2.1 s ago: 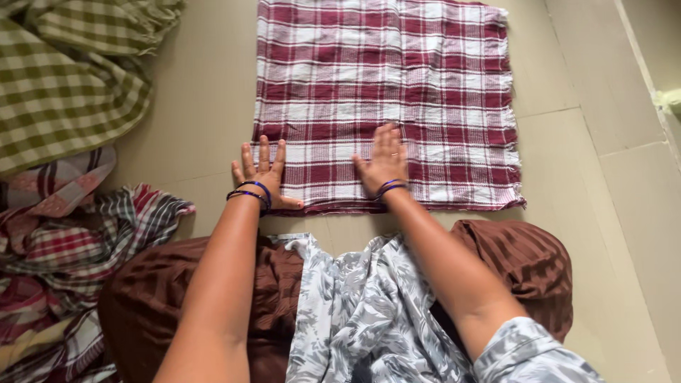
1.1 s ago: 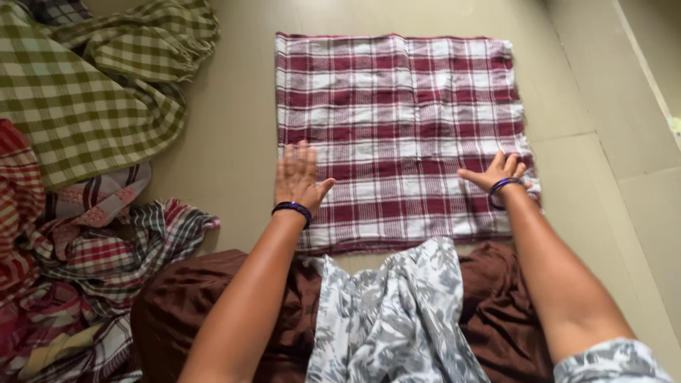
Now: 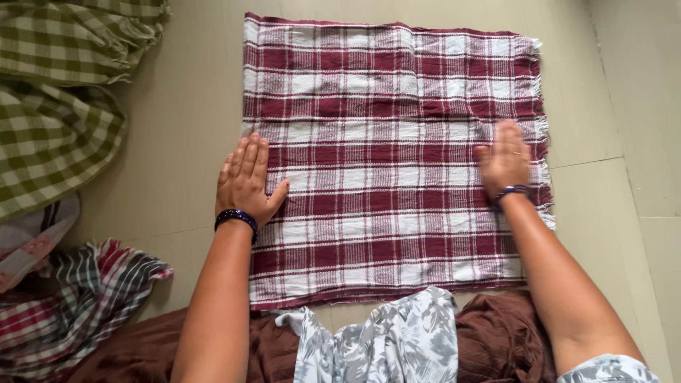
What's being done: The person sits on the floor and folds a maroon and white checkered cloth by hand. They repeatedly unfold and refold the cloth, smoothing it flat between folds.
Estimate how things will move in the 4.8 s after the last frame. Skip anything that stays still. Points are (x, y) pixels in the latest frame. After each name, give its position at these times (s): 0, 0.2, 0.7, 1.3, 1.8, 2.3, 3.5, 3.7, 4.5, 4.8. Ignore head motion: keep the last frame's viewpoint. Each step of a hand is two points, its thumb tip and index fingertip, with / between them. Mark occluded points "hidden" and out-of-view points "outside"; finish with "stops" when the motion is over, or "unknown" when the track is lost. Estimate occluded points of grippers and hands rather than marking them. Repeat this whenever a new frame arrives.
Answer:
right hand: (482, 146)/(504, 121) (470, 123)/(497, 106) (367, 135)/(383, 93) (321, 136)/(328, 95) (404, 50)/(427, 24) (254, 123)/(242, 83) (326, 53)/(335, 14) (358, 89)/(364, 52) (281, 150)/(288, 114) (351, 135)/(368, 100)

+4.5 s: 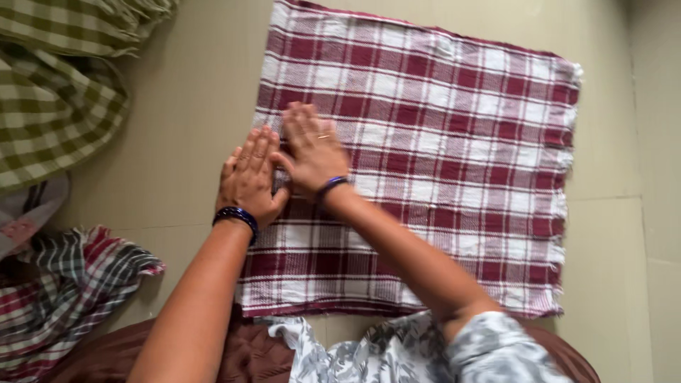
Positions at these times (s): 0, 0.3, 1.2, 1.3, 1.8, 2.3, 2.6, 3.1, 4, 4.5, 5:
maroon and white checkered cloth: (413, 170) (413, 170) (413, 170) (413, 170) (413, 170) (413, 170) (411, 180) (416, 165) (426, 160) stops
left hand: (287, 183)/(271, 132) (286, 181)/(269, 134) (287, 180)/(269, 135) (287, 180)/(268, 135) (285, 180)/(266, 134) (288, 176)/(265, 134) (315, 186)/(287, 143) (314, 165)/(291, 122) (297, 207)/(262, 185) (275, 212)/(232, 193) (277, 208)/(234, 190)
right hand: (289, 152)/(302, 113) (367, 147)/(390, 112) (299, 182)/(324, 150) (322, 181)/(353, 152) (513, 201)/(550, 205) (517, 201)/(553, 203) (495, 199)/(538, 194) (497, 189)/(538, 183) (448, 215)/(488, 213) (506, 225)/(548, 241) (529, 228)/(567, 249)

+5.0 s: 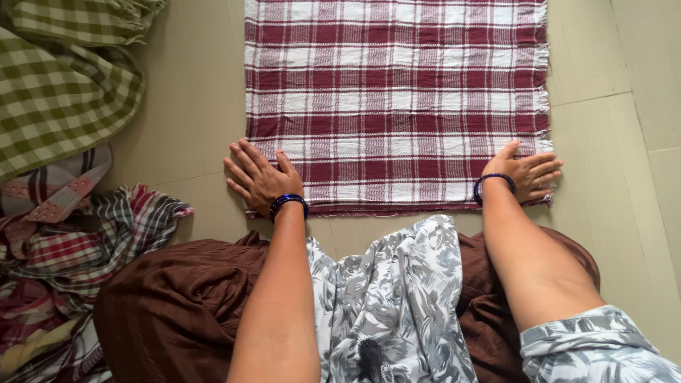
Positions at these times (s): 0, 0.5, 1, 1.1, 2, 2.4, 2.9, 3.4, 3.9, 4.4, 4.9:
maroon and white checkered cloth: (398, 85) (398, 85) (394, 81) (394, 81) (429, 95) (429, 96) (433, 98) (424, 118) (396, 133) (407, 130) (459, 82)
left hand: (277, 152)/(239, 140) (279, 152)/(236, 140) (255, 181)/(230, 170) (266, 170)/(246, 160) (377, 213)/(377, 204) (397, 230)/(393, 212) (326, 158)/(354, 155) (327, 149)/(332, 149) (266, 140)/(261, 137) (209, 121)/(217, 117) outside
right hand: (516, 141)/(558, 154) (517, 139)/(559, 150) (474, 153)/(489, 137) (437, 172)/(451, 149) (386, 170)/(377, 176) (387, 178)/(373, 178) (417, 183)/(390, 173) (558, 193)/(531, 188) (601, 217)/(565, 203) outside outside

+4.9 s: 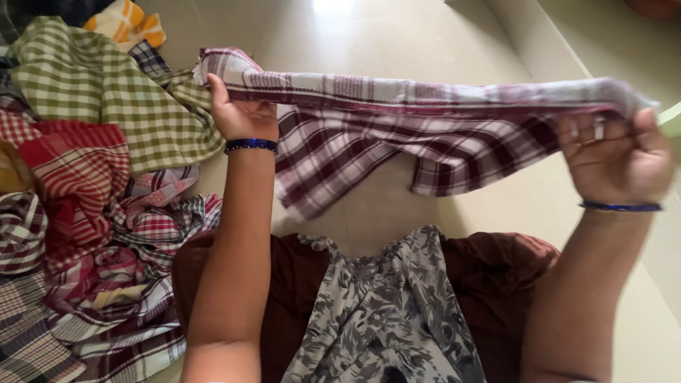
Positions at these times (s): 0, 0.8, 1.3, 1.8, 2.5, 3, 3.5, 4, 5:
maroon and white checkered cloth: (410, 122) (374, 53) (399, 72) (361, 139) (363, 138) (363, 139) (361, 144) stops
left hand: (207, 78)/(236, 65) outside (250, 69)/(261, 83) (268, 193)/(262, 177) (292, 217)/(296, 203) (290, 221)/(295, 207) (291, 225)/(290, 222) (284, 213)/(284, 171) (284, 196)/(281, 173)
right hand: (646, 122)/(618, 112) outside (568, 104)/(558, 94) (470, 180)/(469, 176) (447, 199)/(456, 198) (431, 204)/(437, 185) (436, 207)/(446, 197) (440, 200)/(451, 190) (303, 189)/(318, 166)

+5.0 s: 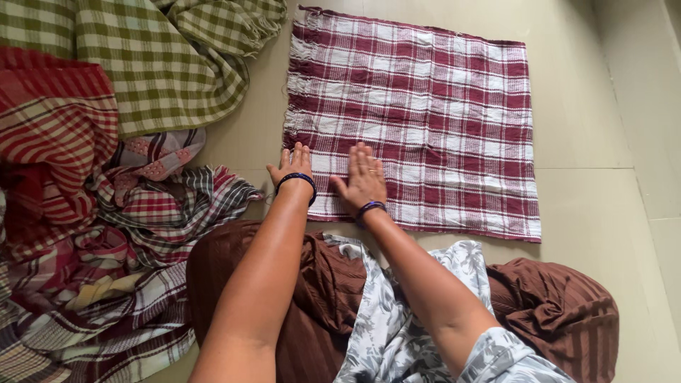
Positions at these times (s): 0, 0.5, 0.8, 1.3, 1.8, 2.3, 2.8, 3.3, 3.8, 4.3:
left hand: (307, 177)/(305, 146) (305, 193)/(306, 148) (304, 196)/(306, 151) (321, 202)/(301, 165) (323, 197)/(319, 138) (321, 199)/(320, 135) (333, 164)/(320, 123) (332, 166)/(317, 115) stops
right hand: (333, 174)/(355, 146) (434, 173)/(466, 159) (492, 186)/(536, 185) (496, 191)/(547, 203) (356, 170)/(373, 140) (415, 149)/(435, 122) (484, 149)/(509, 137) (333, 136)/(340, 107) (503, 129)/(528, 119) (336, 131)/(343, 103)

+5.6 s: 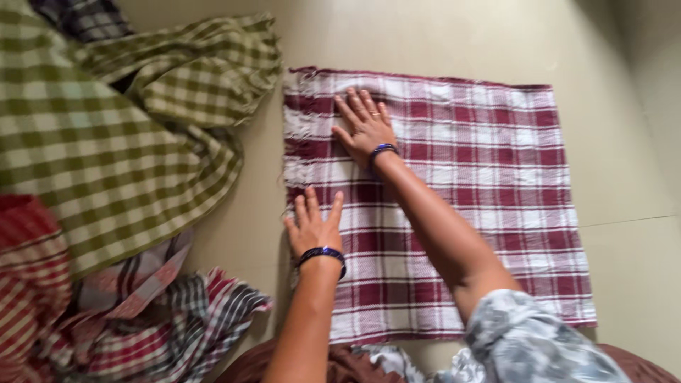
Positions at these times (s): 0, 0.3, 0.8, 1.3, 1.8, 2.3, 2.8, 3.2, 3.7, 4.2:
left hand: (324, 222)/(337, 191) (320, 233)/(336, 194) (333, 261)/(337, 191) (333, 265)/(331, 191) (333, 260)/(323, 185) (335, 262)/(325, 185) (335, 262)/(321, 188) (330, 262)/(316, 188) (322, 268)/(306, 193) (340, 284)/(326, 199)
right hand: (333, 130)/(338, 98) (339, 138)/(350, 107) (457, 149)/(475, 125) (427, 155)/(434, 130) (471, 127)/(488, 101) (404, 107)/(430, 86) (417, 117)/(435, 91) (524, 123)/(553, 114) (549, 198)/(580, 186) (450, 209)/(478, 188)

